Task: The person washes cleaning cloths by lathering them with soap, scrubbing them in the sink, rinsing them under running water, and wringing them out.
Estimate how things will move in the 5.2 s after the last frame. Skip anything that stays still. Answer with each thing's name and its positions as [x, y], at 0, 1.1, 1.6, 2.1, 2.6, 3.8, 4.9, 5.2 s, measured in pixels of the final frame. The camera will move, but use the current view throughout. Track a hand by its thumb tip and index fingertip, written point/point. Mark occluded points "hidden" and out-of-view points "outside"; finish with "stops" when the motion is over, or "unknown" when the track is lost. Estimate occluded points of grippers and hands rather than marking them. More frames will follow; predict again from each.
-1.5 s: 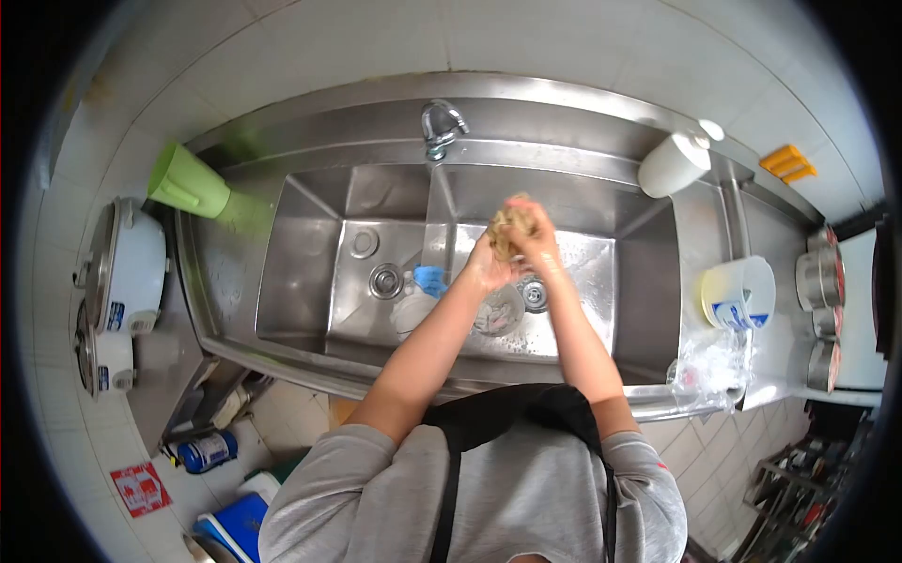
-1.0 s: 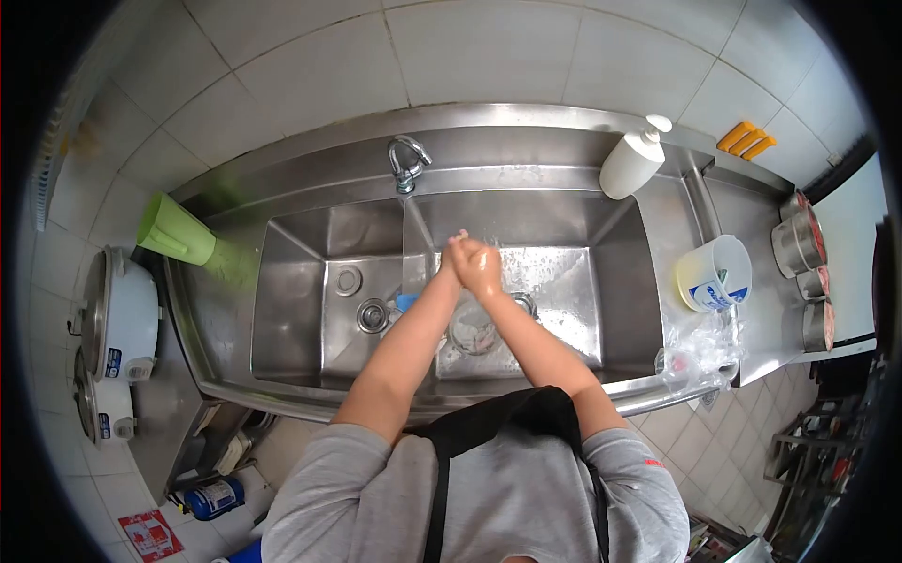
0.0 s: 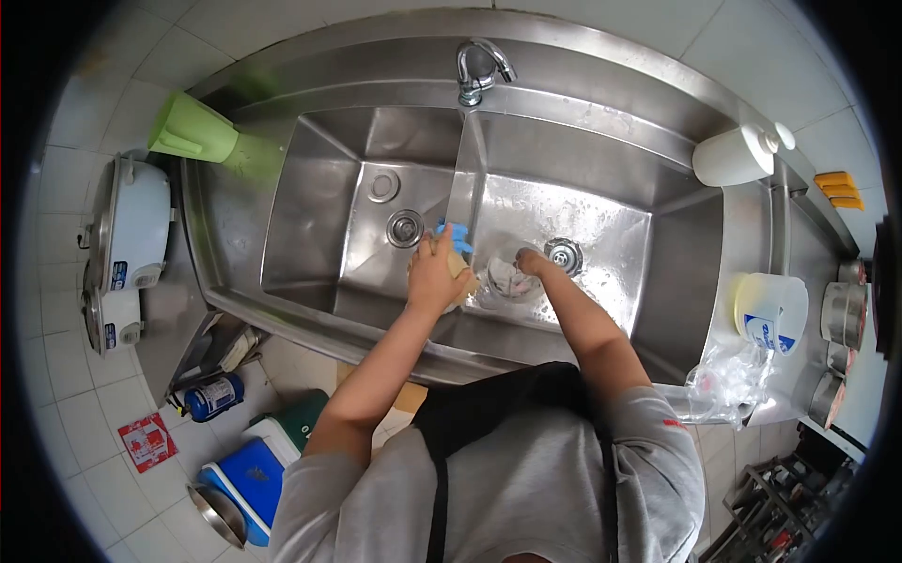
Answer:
tan yellow cloth: [459, 279] [436, 281] stops
large off-white cloth: [509, 277] [519, 281] [594, 246] [606, 198] [602, 173] [448, 289] [430, 280] [430, 280]
mint green cloth: hidden [517, 300] [517, 300] [517, 300] [517, 300] hidden [517, 249] [578, 194]
left hand: [467, 272]/[446, 226] [511, 277]/[497, 231] [587, 210]/[581, 195] [574, 169]/[582, 191] [572, 130]/[590, 135] [447, 266]/[408, 239] [483, 259]/[452, 209] [564, 219]/[555, 193]
right hand: [509, 267]/[514, 259] [517, 253]/[534, 259] [635, 213]/[632, 217] [607, 173]/[608, 160] [617, 152]/[623, 126] [456, 274]/[461, 262] [529, 248]/[529, 242] [609, 192]/[602, 182]

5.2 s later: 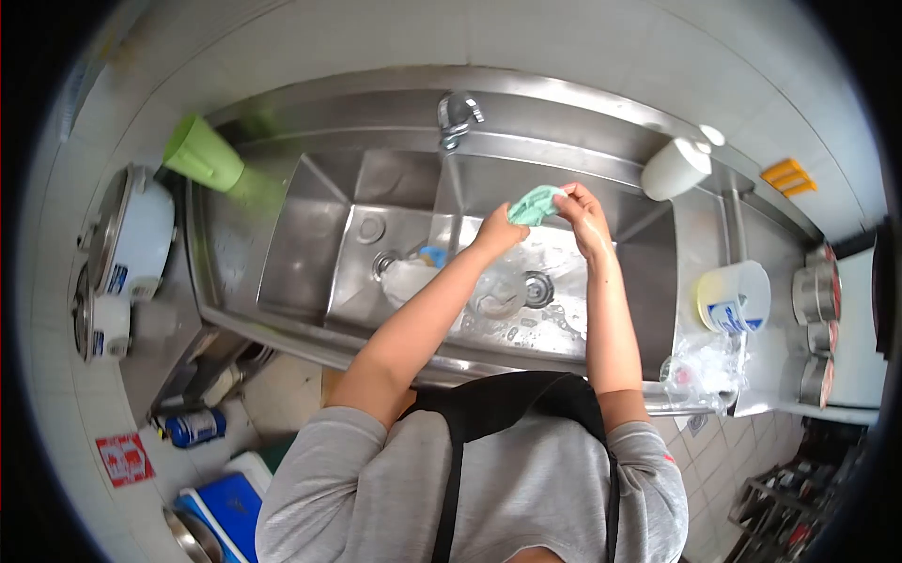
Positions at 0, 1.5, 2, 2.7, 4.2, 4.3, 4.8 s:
mint green cloth: [534, 205] [450, 246] [421, 236] [433, 240] stops
small white cloth: hidden [490, 288] [490, 288] [493, 307] [554, 241] [534, 235] [398, 250]
left hand: [526, 231]/[518, 212] [453, 238]/[445, 235] [391, 226]/[369, 226] [461, 266]/[441, 224] [549, 214]/[557, 226] [522, 214]/[526, 228] [396, 235]/[392, 237]
right hand: [556, 195]/[552, 191] [465, 227]/[473, 248] [442, 243]/[460, 260] [490, 309]/[489, 299] [575, 186]/[569, 216] [557, 187]/[539, 212] [508, 303]/[507, 307]

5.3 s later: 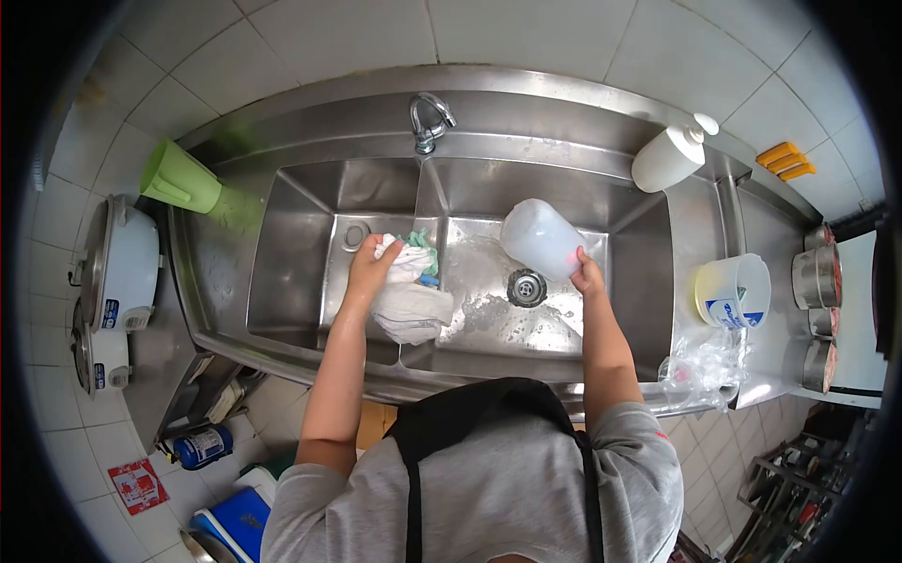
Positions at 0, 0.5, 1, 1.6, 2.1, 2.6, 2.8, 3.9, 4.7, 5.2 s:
small white cloth: [403, 260] [380, 245] [380, 256] [425, 253] [471, 207] [445, 186] [449, 177] [435, 181] [459, 169] [447, 188]
translucent plastic container: [541, 239] [489, 278] stops
left hand: [399, 244]/[393, 243] [364, 236]/[352, 232] [363, 249]/[359, 245] [414, 235]/[411, 235] [477, 190]/[473, 187] [425, 159]/[429, 161] [448, 161]/[462, 167] [417, 140]/[422, 143] [455, 194]/[460, 188] [454, 172]/[466, 176]
right hand: [580, 245]/[573, 244] [483, 310]/[486, 300] [439, 119]/[440, 111] [455, 164]/[454, 158] [444, 147]/[441, 137] [457, 163]/[457, 169] [407, 178]/[414, 182] [458, 166]/[452, 162] [470, 108]/[466, 115] [442, 160]/[449, 174]

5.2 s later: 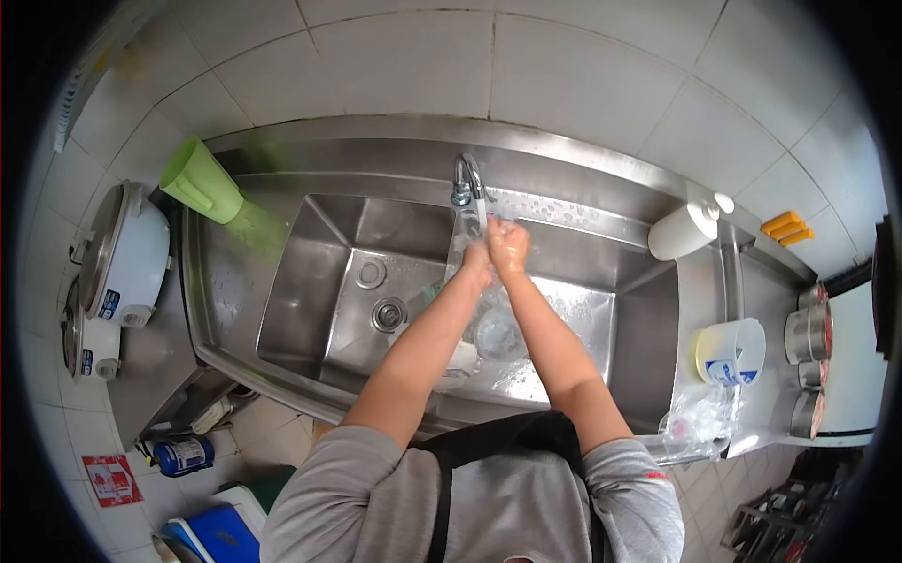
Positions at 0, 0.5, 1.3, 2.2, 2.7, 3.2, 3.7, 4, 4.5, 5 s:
small white cloth: [487, 246] [473, 259] [490, 255] [503, 245] [497, 266] [471, 245] [481, 250] [487, 254] [512, 265] [514, 240]
left hand: [491, 229]/[501, 234] [472, 242]/[480, 241] [493, 218]/[501, 226] [492, 219]/[507, 224] [498, 223]/[510, 233] [458, 220]/[468, 227] [489, 233]/[492, 232] [477, 212]/[483, 213] [469, 207]/[485, 218] [525, 220]/[526, 225]
right hand: [487, 218]/[490, 231] [488, 216]/[484, 222] [493, 205]/[490, 223] [533, 236]/[522, 228] [498, 214]/[501, 226] [480, 219]/[486, 220] [468, 207]/[461, 221] [493, 209]/[495, 225] [473, 217]/[475, 228] [532, 253]/[509, 250]

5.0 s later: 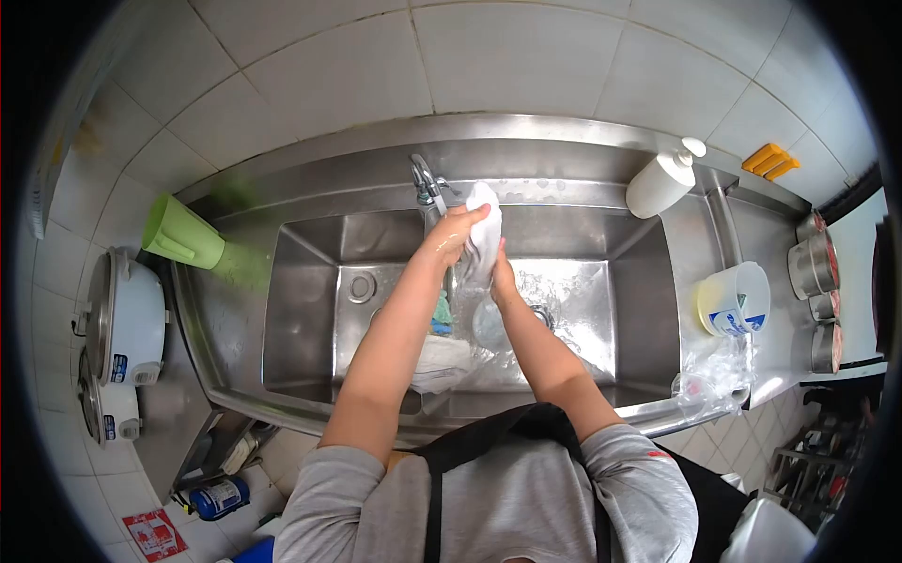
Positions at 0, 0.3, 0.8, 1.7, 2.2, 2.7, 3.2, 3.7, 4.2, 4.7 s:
small white cloth: [482, 229] [463, 232] [459, 259] [451, 228] [449, 234] [467, 242] [468, 251] [457, 215] [445, 215] [441, 234]
left hand: [485, 207]/[489, 212] [458, 213]/[475, 217] [450, 219]/[468, 225] [429, 201]/[447, 202] [469, 248]/[430, 227] [484, 275]/[434, 238] [479, 224]/[476, 225] [442, 216]/[472, 222] [432, 213]/[455, 213] [461, 234]/[449, 239]
right hand: [505, 237]/[483, 240] [460, 209]/[466, 194] [448, 211]/[459, 222] [440, 198]/[445, 204] [457, 172]/[453, 196] [441, 192]/[449, 202] [479, 226]/[463, 229] [443, 210]/[445, 209] [433, 210]/[446, 214] [427, 218]/[438, 228]

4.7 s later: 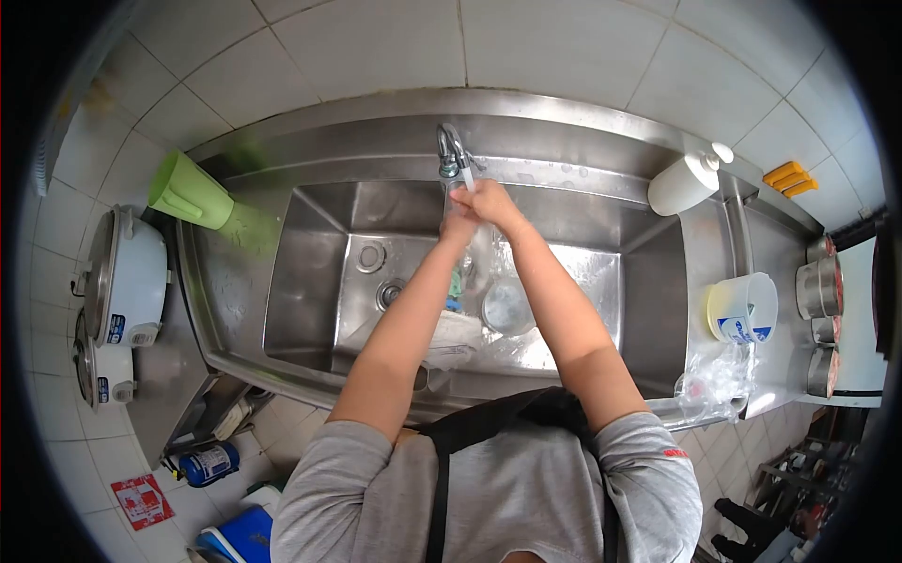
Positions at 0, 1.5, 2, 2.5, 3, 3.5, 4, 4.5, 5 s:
small white cloth: [464, 208] [514, 176] [487, 193] [484, 206] [490, 221] [443, 255] [431, 257] [433, 262] [426, 265]
translucent plastic container: [507, 307] [507, 307] [507, 307] [507, 307] [507, 307] [510, 306] [502, 290] [559, 263] [581, 272]
left hand: [484, 210]/[470, 214] [511, 211]/[510, 197] [479, 206]/[482, 185] [505, 226]/[508, 213] [509, 233]/[495, 235] [460, 269]/[452, 263] [448, 269]/[440, 267] [449, 273]/[441, 272] [443, 278]/[436, 270]
right hand: [452, 190]/[461, 201] [524, 145]/[515, 146] [515, 174]/[488, 181] [466, 189]/[455, 179] [473, 175]/[479, 201] [521, 345]/[517, 335] [500, 283]/[496, 281] [585, 229]/[579, 233] [617, 242]/[610, 243]

